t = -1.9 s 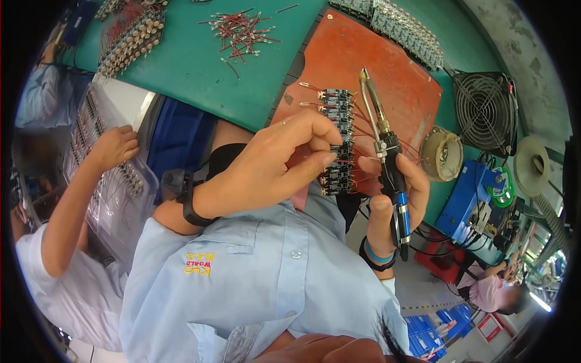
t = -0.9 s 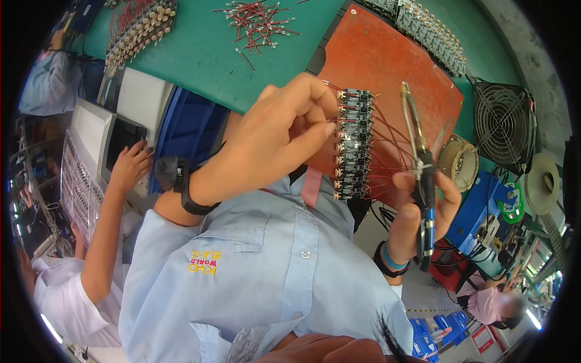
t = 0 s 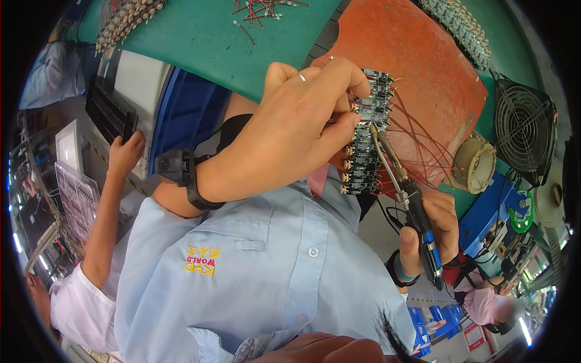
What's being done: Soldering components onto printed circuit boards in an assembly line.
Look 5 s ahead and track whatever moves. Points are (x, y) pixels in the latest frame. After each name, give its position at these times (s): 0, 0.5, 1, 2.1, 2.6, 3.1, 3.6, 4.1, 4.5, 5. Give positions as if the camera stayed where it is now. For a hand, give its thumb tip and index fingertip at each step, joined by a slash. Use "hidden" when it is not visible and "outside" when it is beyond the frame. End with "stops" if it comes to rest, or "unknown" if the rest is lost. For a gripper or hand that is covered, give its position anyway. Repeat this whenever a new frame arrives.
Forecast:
black and blue soldering iron: (410, 200) (413, 203) (425, 206) (414, 207) (412, 200) (486, 217) (488, 205) (478, 192) (458, 186) (432, 175)
circuit board strip with red wires: (369, 132) (367, 132) (371, 133) (369, 133) (368, 132) (371, 134) (378, 115) stops
short red wire with LED: (245, 33) (245, 33) (245, 33) (245, 33) (245, 33) (245, 33) (245, 33) (246, 38) (300, 78) (385, 166)
left hand: (348, 117)/(356, 98) (348, 116)/(357, 96) (352, 117)/(361, 97) (348, 118)/(357, 100) (350, 118)/(359, 100) (351, 121)/(360, 99) (370, 135)/(388, 75) (239, 38)/(237, 28) (338, 120)/(334, 111) (366, 164)/(361, 160)
right hand: (397, 229)/(426, 204) (396, 238)/(431, 210) (409, 241)/(439, 208) (396, 240)/(430, 213) (392, 234)/(427, 208) (478, 249)/(481, 223) (479, 246)/(486, 219) (479, 236)/(484, 196) (447, 235)/(463, 177) (397, 214)/(440, 170)

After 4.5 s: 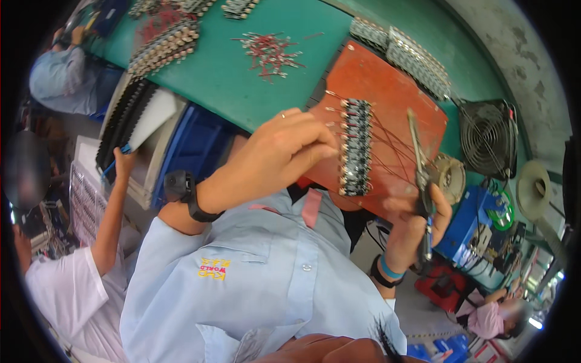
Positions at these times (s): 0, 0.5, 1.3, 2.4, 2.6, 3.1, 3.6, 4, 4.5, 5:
black and blue soldering iron: (425, 189) (400, 180) (427, 208) (391, 216) (393, 216) (390, 217) (420, 206) (424, 201) (421, 202) (419, 200)
short red wire with LED: (299, 122) (365, 182) hidden hidden hidden hidden hidden (336, 159) stops
short red wire with LED: hidden hidden hidden hidden hidden hidden hidden hidden (267, 76) (327, 96)
left hand: (328, 150)/(324, 144) (350, 182)/(346, 179) (353, 161)/(348, 157) (340, 160)/(335, 157) (340, 161)/(335, 158) (340, 161)/(335, 159) (344, 159)/(337, 155) (260, 71)/(259, 67) (260, 77)/(260, 73) (318, 102)/(324, 102)
right hand: (421, 224)/(430, 184) (377, 213)/(406, 177) (424, 232)/(438, 207) (382, 243)/(405, 222) (382, 242)/(406, 222) (380, 247)/(406, 221) (416, 235)/(435, 213) (422, 224)/(437, 204) (418, 222)/(431, 205) (415, 221)/(431, 198)

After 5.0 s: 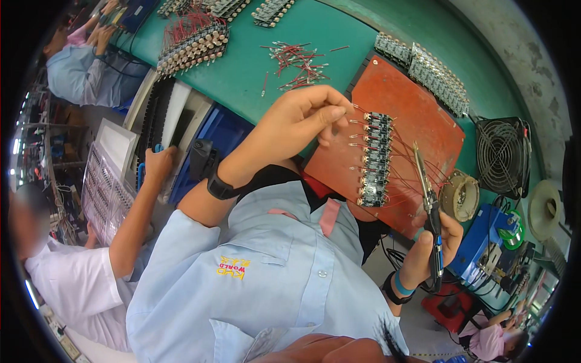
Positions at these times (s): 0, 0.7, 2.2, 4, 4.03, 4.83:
black and blue soldering iron: (432, 213) (428, 205) (421, 225) (433, 218) (431, 215) (433, 209)
circuit board strip with red wires: (376, 160) (376, 160) (382, 147) (386, 143) (385, 139) (382, 148)
short red wire with LED: (350, 107) hidden hidden hidden hidden (362, 162)
short red wire with LED: (265, 83) (265, 83) (265, 83) (265, 83) (265, 83) (295, 94)
left hand: (341, 113)/(347, 113) (390, 219)/(391, 208) (358, 167)/(361, 164) (364, 188)/(376, 163) (366, 185)/(377, 160) (291, 102)/(287, 95)
right hand: (427, 233)/(443, 212) (409, 212)/(431, 196) (410, 255)/(437, 231) (426, 243)/(444, 224) (426, 242)/(444, 223) (428, 236)/(443, 212)

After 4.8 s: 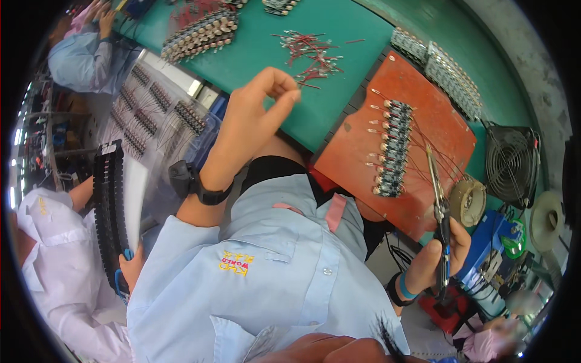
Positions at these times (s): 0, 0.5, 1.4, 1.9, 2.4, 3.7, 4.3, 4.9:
black and blue soldering iron: (441, 216) (423, 202) (424, 199) (432, 204) (435, 216) (416, 246) (439, 233) (438, 221)
short red wire with LED: (299, 88) (395, 217) (396, 214) (398, 214) hidden hidden (368, 180) (368, 180)
short red wire with LED: (310, 86) (310, 86) (310, 86) (310, 86) (310, 86) (310, 86) (329, 112) (349, 141)
left hand: (295, 96)/(291, 89) (374, 215)/(380, 209) (381, 214)/(387, 209) (378, 212)/(384, 207) (363, 196)/(368, 193) (368, 179)/(372, 179) (337, 126)/(336, 119) (337, 140)/(336, 135)
right hand: (436, 245)/(451, 219) (403, 221)/(430, 197) (403, 217)/(431, 195) (412, 221)/(440, 200) (414, 240)/(448, 214) (404, 272)/(431, 249) (431, 261)/(450, 238) (428, 250)/(447, 222)

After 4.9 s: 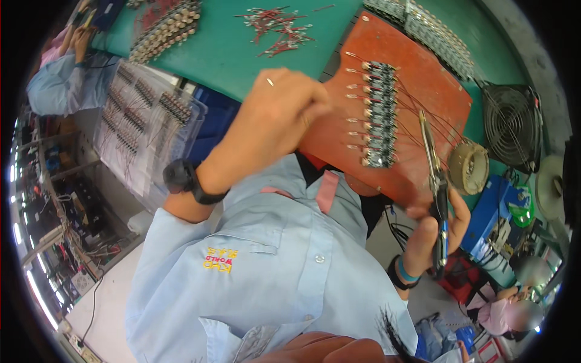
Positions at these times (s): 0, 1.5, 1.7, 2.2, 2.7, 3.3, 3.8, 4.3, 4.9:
black and blue soldering iron: (438, 189) (438, 213) (427, 225) (418, 225) (408, 225) (480, 203) (475, 205) (480, 196) (476, 180)
circuit board strip with red wires: (379, 114) (380, 116) (379, 115) (381, 116) (380, 116) (383, 118) (377, 113) (301, 126) (149, 142)
short red wire with LED: (330, 108) hidden hidden hidden hidden (356, 159) (356, 159) hidden hidden
left hand: (319, 110)/(317, 104) (358, 163)/(362, 161) (357, 158)/(361, 157) (361, 158)/(362, 156) (361, 158)/(361, 156) (349, 129)/(352, 120) (372, 90)/(365, 56) (267, 87)/(266, 63) (130, 139)/(132, 136)
right hand: (429, 221)/(449, 190) (427, 246)/(453, 211) (415, 261)/(441, 230) unknown

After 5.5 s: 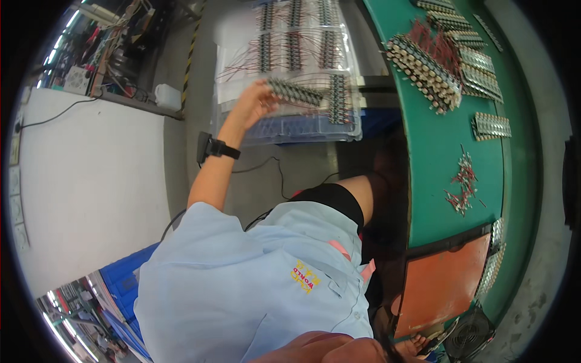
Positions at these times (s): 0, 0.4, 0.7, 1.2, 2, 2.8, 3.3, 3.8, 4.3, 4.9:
black and blue soldering iron: (434, 342) (442, 336) hidden hidden (449, 335) (441, 339) (426, 338) (427, 341) (427, 341) (432, 346)
circuit board strip with red wires: (295, 93) (214, 98) (206, 77) (221, 19) hidden (244, 19) stops
circuit board strip with red wires: hidden hidden hidden hidden hidden hidden (439, 68) (439, 68) (429, 64) (494, 191)
left hand: (265, 85)/(268, 81) (214, 117)/(213, 109) (209, 94)/(203, 89) (225, 31)/(217, 29) (239, 34)/(245, 31) (378, 125)/(383, 117) (493, 144)/(496, 134) (480, 154)/(489, 146) (419, 73)/(426, 54) (469, 172)/(498, 168)
right hand: (426, 360)/(434, 347) (428, 348)/(437, 334) (437, 333)/(446, 317) (451, 313)/(460, 295) (438, 353)/(445, 337) (429, 358)/(439, 344) (416, 354)/(428, 343) (416, 356)/(427, 345) (420, 350)/(430, 339) (424, 356)/(433, 348)

